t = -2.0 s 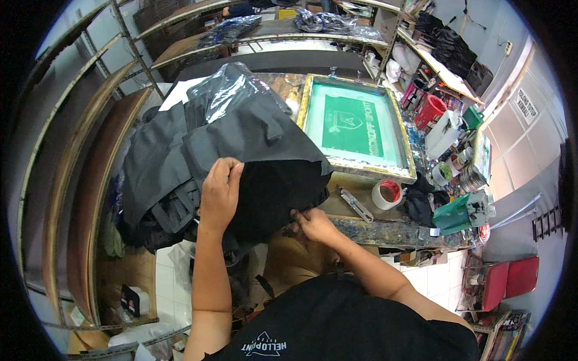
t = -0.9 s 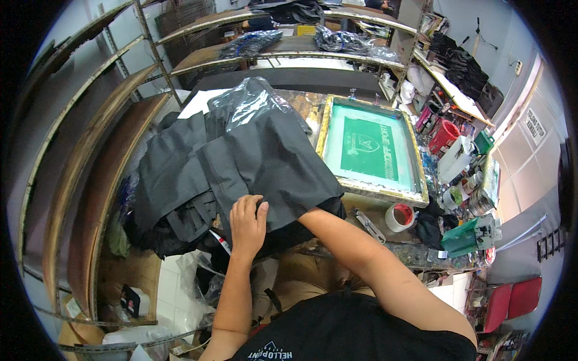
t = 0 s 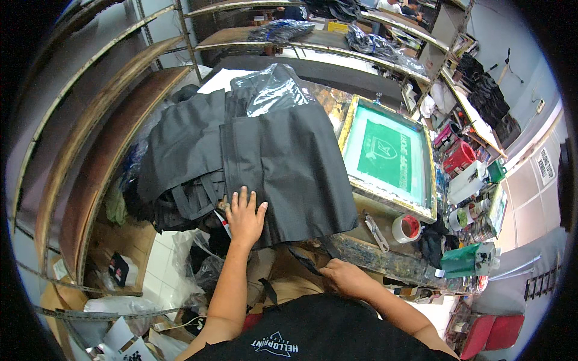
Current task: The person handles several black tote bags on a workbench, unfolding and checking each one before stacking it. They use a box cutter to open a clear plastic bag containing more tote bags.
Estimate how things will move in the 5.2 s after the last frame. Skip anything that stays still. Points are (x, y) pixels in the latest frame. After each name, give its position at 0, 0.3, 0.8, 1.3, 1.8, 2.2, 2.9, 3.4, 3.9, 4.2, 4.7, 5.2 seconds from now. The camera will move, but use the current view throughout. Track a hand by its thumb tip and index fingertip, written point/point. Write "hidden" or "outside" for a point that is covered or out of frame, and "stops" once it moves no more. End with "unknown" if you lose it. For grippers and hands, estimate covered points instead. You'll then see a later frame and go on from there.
black tote bag: (287, 176) (285, 193) (214, 162) (185, 145) (193, 144) stops
left hand: (264, 205)/(248, 192) (245, 223)/(218, 218) (166, 168)/(166, 169) (134, 151)/(128, 152) (281, 232)/(275, 220) (289, 241)/(287, 231) (279, 216)/(277, 215) (287, 219)/(283, 219) (293, 230)/(288, 227) (297, 236)/(295, 229) stops
right hand: (327, 284)/(318, 270) (305, 296)/(300, 289) (295, 294)/(283, 274) (301, 281)/(294, 262) (297, 284)/(292, 276) (303, 286)/(299, 278) (305, 279)/(302, 271) (307, 261)/(306, 252) (322, 220)/(315, 225) (318, 220)/(316, 228) stops

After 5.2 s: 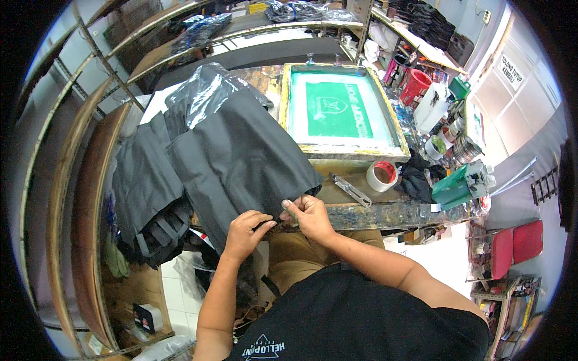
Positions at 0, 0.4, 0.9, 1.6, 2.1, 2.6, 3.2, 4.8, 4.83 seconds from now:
black tote bag: (242, 164) (243, 165) (243, 167) (243, 166) (243, 158) (241, 158) (246, 165) (143, 175) (138, 182)
left hand: (273, 224)/(269, 218) (271, 223)/(269, 219) (273, 224)/(269, 220) (269, 222)/(267, 219) (247, 205)/(245, 206) (256, 207)/(252, 206) (236, 210)/(229, 204) (101, 209)/(101, 208) (97, 211)/(96, 211)
right hand: (283, 203)/(289, 210) (284, 202)/(289, 210) (284, 202)/(290, 210) (282, 204)/(288, 209) (270, 233)/(271, 228) (239, 197)/(239, 196) (246, 204)/(242, 197) (287, 269)/(272, 253) (286, 270)/(273, 255)

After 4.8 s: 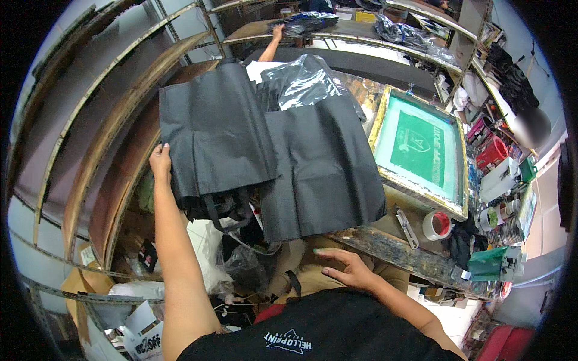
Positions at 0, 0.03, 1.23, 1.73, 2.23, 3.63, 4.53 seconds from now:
black tote bag: (217, 132) (208, 136) (219, 133) (218, 131) (216, 122) (223, 142) (227, 151)
black tote bag: (217, 132) (208, 135) (221, 133) (220, 130) (220, 121) (225, 142) (228, 151)
left hand: (163, 144)/(162, 144) (157, 145)/(156, 144) (209, 179)/(207, 166) (211, 174)/(210, 168) (192, 145)/(191, 145) (198, 164)/(196, 162) (238, 185)/(231, 174)
right hand: (322, 274)/(316, 255) (321, 275)/(316, 257) (324, 267)/(321, 255) (314, 269)/(311, 259) (301, 256)/(296, 246) (235, 170)/(235, 163) (254, 231)/(258, 217)

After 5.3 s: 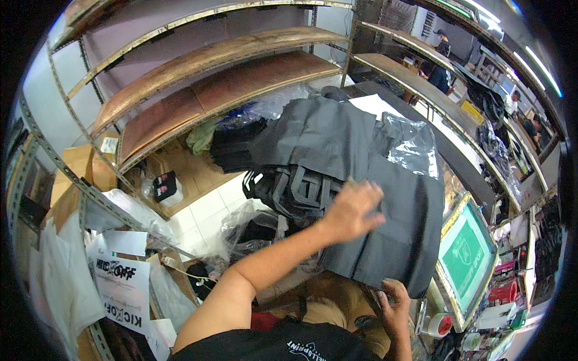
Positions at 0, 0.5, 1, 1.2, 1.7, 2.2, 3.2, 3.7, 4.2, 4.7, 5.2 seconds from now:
black tote bag: (390, 226) (390, 226) (390, 226) (390, 226) (400, 222) (401, 220) (397, 224) (404, 223) (399, 219) (397, 219) (391, 226)
left hand: (381, 221)/(378, 192) (367, 285)/(371, 269) (364, 284)/(369, 274) (368, 283)/(369, 275) (397, 239)/(391, 237) (397, 243)/(392, 243) (399, 249)/(398, 245) (418, 236)/(418, 230) (404, 265)/(405, 260) (392, 220)/(387, 207) (380, 229)/(374, 209)
right hand: (379, 294)/(384, 284) (399, 305)/(403, 299) (398, 318)/(401, 310) (395, 321)/(399, 315) (392, 314)/(397, 305) (396, 285)/(404, 272) (382, 281)/(378, 282) (378, 272)/(383, 258) (379, 239)/(381, 230) (386, 237)/(387, 231) (361, 323)/(363, 304)

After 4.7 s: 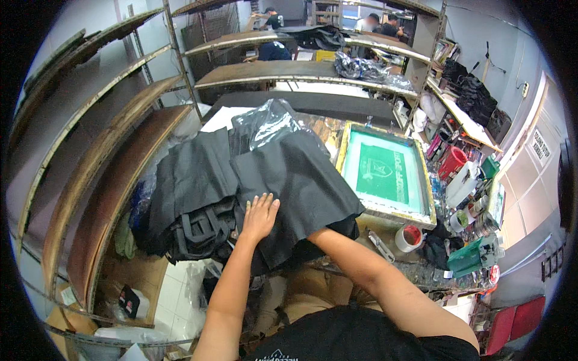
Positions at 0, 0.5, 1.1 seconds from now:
black tote bag: (294, 194) (291, 204) (291, 207)
left hand: (277, 202)/(269, 194) (277, 215)/(265, 204) (252, 256)/(233, 256)
right hand: (290, 216)/(288, 211) (327, 294)/(313, 280) (315, 297)/(306, 287)

